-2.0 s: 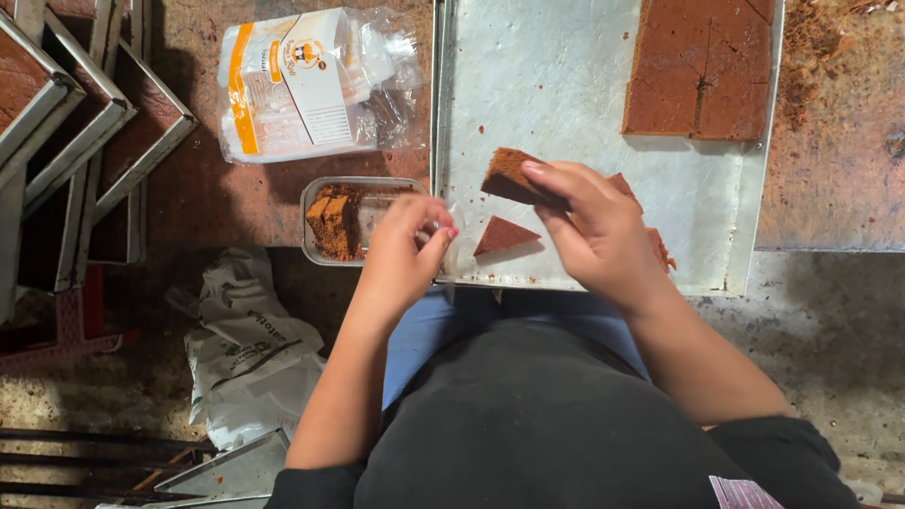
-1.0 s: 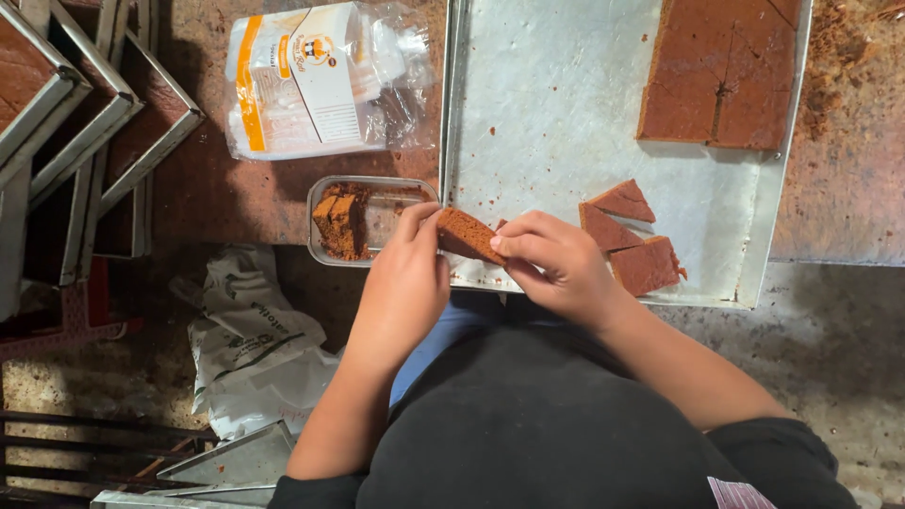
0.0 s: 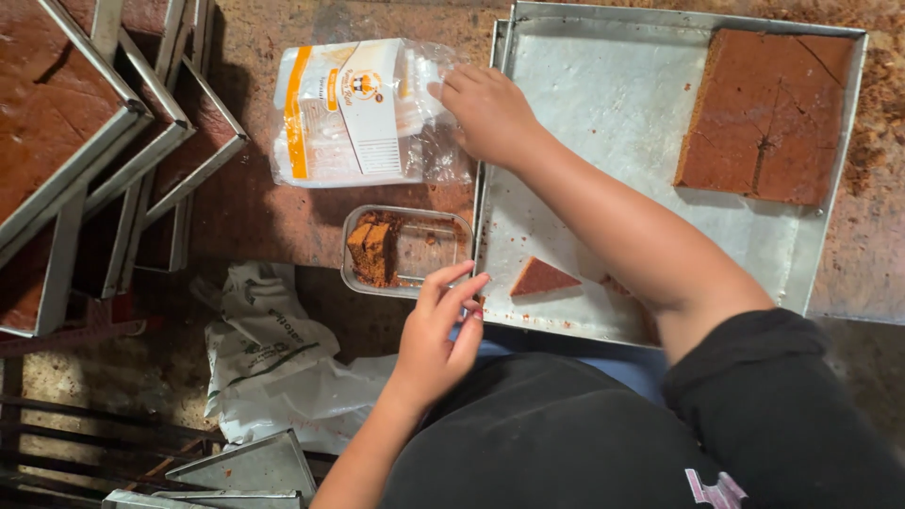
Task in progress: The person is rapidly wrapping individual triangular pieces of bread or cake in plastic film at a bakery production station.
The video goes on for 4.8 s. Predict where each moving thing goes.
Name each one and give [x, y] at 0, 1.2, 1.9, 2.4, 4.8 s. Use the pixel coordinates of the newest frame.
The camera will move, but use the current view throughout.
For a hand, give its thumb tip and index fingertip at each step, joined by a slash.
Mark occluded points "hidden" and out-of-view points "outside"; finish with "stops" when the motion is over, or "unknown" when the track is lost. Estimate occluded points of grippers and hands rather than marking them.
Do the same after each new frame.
stack of yellow-printed plastic wrappers: hidden [628, 298] [571, 320] [547, 342] [845, 275]
left hand: [473, 314]/[485, 282] [576, 348]/[580, 284] [531, 321]/[532, 291] [593, 423]/[547, 245] [593, 324]/[592, 277]
right hand: [456, 135]/[431, 87] [714, 265]/[696, 253] [597, 324]/[598, 316] [577, 344]/[559, 350] [895, 244]/outside

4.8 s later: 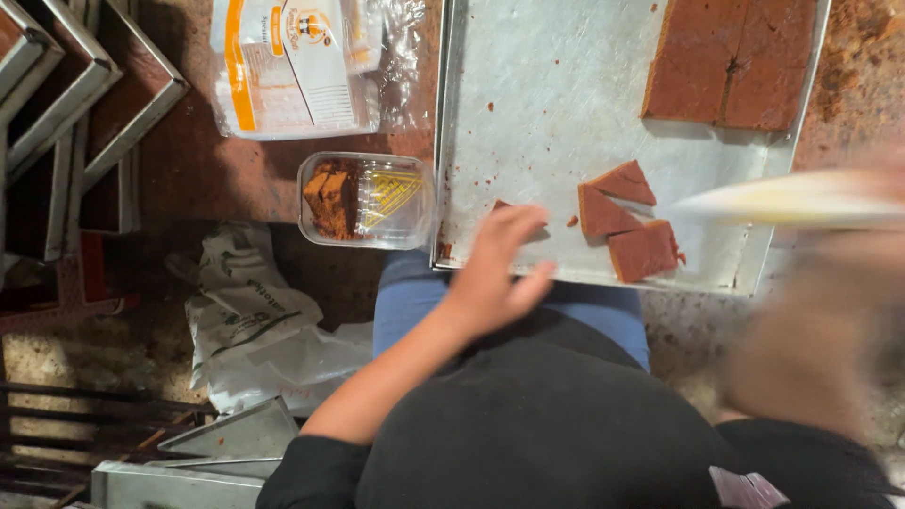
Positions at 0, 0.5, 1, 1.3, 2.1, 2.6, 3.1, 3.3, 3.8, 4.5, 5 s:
triangular cake slice: [625, 182] [625, 182] [625, 182] [625, 182] [625, 182] [625, 182] [590, 176] [577, 174] [546, 168] hidden hidden
triangular cake slice: [602, 215] [602, 215] [602, 215] [602, 215] [602, 215] [602, 215] [551, 217] [546, 209] [535, 212] [535, 212] [492, 223]
stack of yellow-printed plastic wrappers: [785, 202] [811, 223] [798, 259] [651, 284] [423, 251] [383, 212] stops
left hand: [544, 269]/[540, 221] [395, 231]/[397, 214] [391, 219]/[400, 197] [512, 294]/[503, 201] [470, 315]/[425, 196] [385, 232]/[380, 233] [407, 209]/[396, 204] [418, 233]/[408, 222] [395, 225]/[402, 211] [416, 241]/[415, 226] [435, 244]/[446, 202]
right hand: [835, 169]/[847, 171] [861, 213]/[862, 211] [866, 217]/[848, 244] [660, 220]/[664, 240] [491, 249]/[469, 250] [461, 229]/[463, 194] [542, 248]/[559, 188] [541, 238]/[559, 177] [577, 184]/[573, 170] [588, 176]/[581, 117] [526, 244]/[500, 214]

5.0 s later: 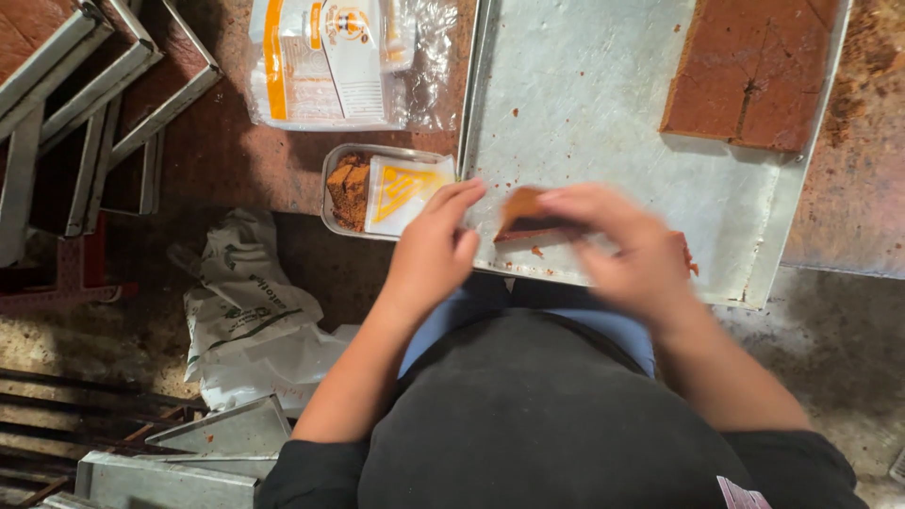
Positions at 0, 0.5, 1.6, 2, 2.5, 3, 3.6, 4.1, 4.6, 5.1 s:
triangular cake slice: [642, 268] [642, 268] [627, 228] [622, 215] [517, 201] hidden hidden hidden hidden hidden
triangular cake slice: [662, 249] [662, 249] [662, 249] [662, 249] [662, 249] [662, 249] [547, 218] [623, 223] hidden hidden
left hand: [468, 230]/[484, 187] [444, 232]/[444, 218] [445, 228]/[432, 224] [441, 226]/[445, 217] [533, 271]/[566, 246] [447, 231]/[441, 231] [506, 237]/[525, 187] [545, 276]/[577, 248] [522, 264]/[536, 236] [524, 264]/[535, 266]
right hand: [563, 232]/[541, 200] [633, 148]/[631, 89] [612, 245]/[641, 215] [637, 242]/[649, 245] [544, 232]/[547, 199] [590, 259]/[609, 209] [556, 249]/[536, 222] [642, 213]/[591, 185] [740, 20]/outside [744, 2]/outside

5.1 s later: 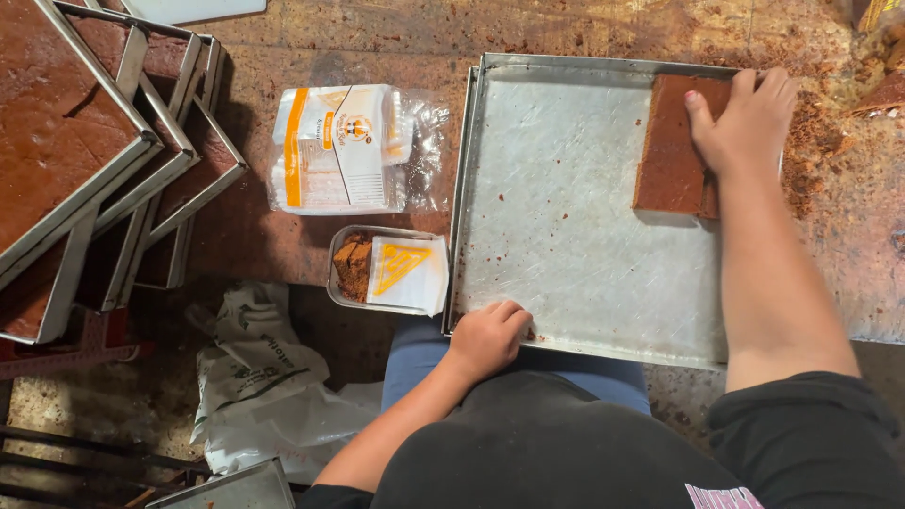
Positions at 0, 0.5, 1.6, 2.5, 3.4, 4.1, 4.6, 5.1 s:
scored brown cake slab: [699, 147] [614, 252] [620, 273] stops
triangular cake slice: hidden hidden hidden hidden [559, 243] [548, 264] hidden hidden
triangular cake slice: hidden hidden hidden hidden hidden [551, 295] [558, 235] [543, 298]
left hand: [514, 327]/[524, 329] [501, 314]/[508, 309] [497, 338]/[522, 317] [464, 304]/[473, 266] [442, 292]/[443, 284] [455, 308]/[464, 285] [443, 281]/[438, 275] [489, 313]/[502, 298]
right hand: [693, 96]/[737, 90] [574, 217]/[598, 180] [519, 296]/[503, 268] [494, 318]/[475, 296] [564, 276]/[579, 250] [591, 284]/[549, 242] [563, 257]/[560, 225] [581, 295]/[548, 269]

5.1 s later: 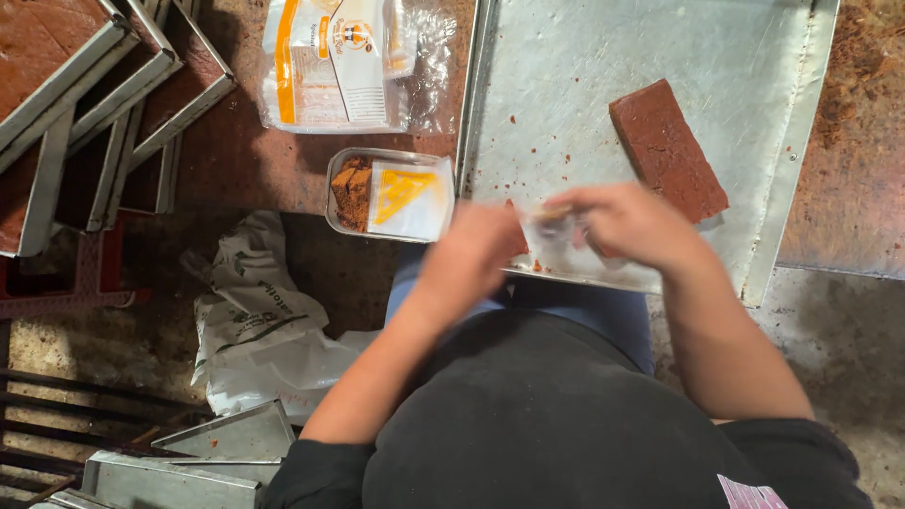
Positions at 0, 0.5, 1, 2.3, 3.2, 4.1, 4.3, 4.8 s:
triangular cake slice: [516, 233] [496, 231] [490, 194] hidden hidden hidden hidden hidden
triangular cake slice: [609, 229] [609, 229] [609, 229] [525, 195] hidden hidden hidden hidden
triangular cake slice: hidden hidden hidden hidden [529, 200] [535, 200] [522, 216] [502, 217]
left hand: [499, 238]/[514, 220] [449, 219]/[452, 211] [519, 252]/[548, 215] [520, 252]/[545, 217] [441, 221]/[436, 213] [450, 235]/[448, 231] [441, 240]/[440, 229] [426, 230]/[432, 223]
right hand: [597, 215]/[562, 190] [486, 232]/[501, 222] [522, 224]/[529, 242] [539, 225]/[544, 199] [552, 185]/[547, 170] [542, 225]/[540, 161] [525, 248]/[519, 207] [526, 254]/[522, 232]

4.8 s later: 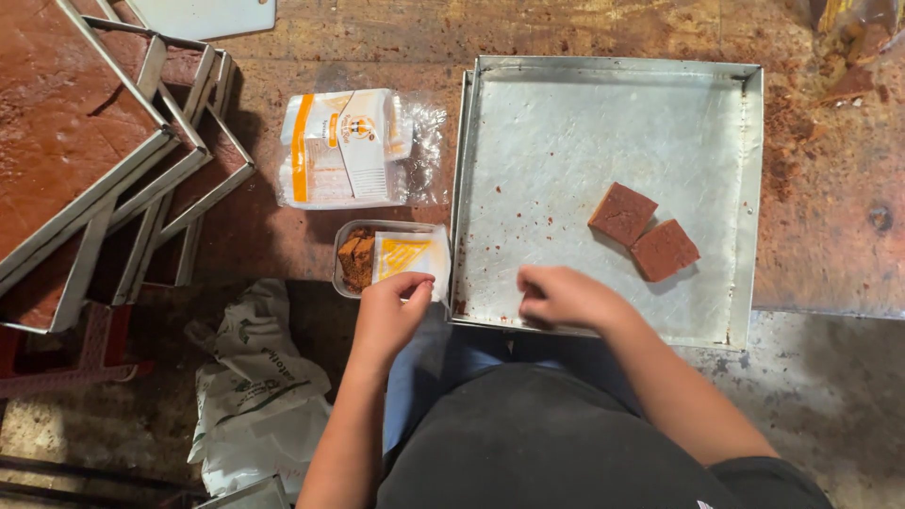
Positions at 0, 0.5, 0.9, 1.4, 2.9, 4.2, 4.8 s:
triangular cake slice: [497, 275] [474, 276] [561, 282] hidden hidden hidden hidden
square cake piece: [622, 213] [622, 213] [622, 213] [611, 206] [492, 254] hidden hidden
square cake piece: [663, 250] [663, 250] [663, 250] [663, 250] [663, 250] [663, 250] [589, 261]
left hand: [428, 289]/[433, 282] [462, 289]/[478, 253] [481, 289]/[494, 272] [439, 276]/[443, 270] [481, 275]/[496, 230] [491, 280]/[510, 245] [438, 275]/[433, 273]
right hand: [523, 308]/[517, 288] [505, 296]/[481, 286] [572, 265]/[532, 242] [597, 233]/[605, 206] [517, 287]/[494, 267] [532, 305]/[510, 273] [588, 288]/[590, 240]

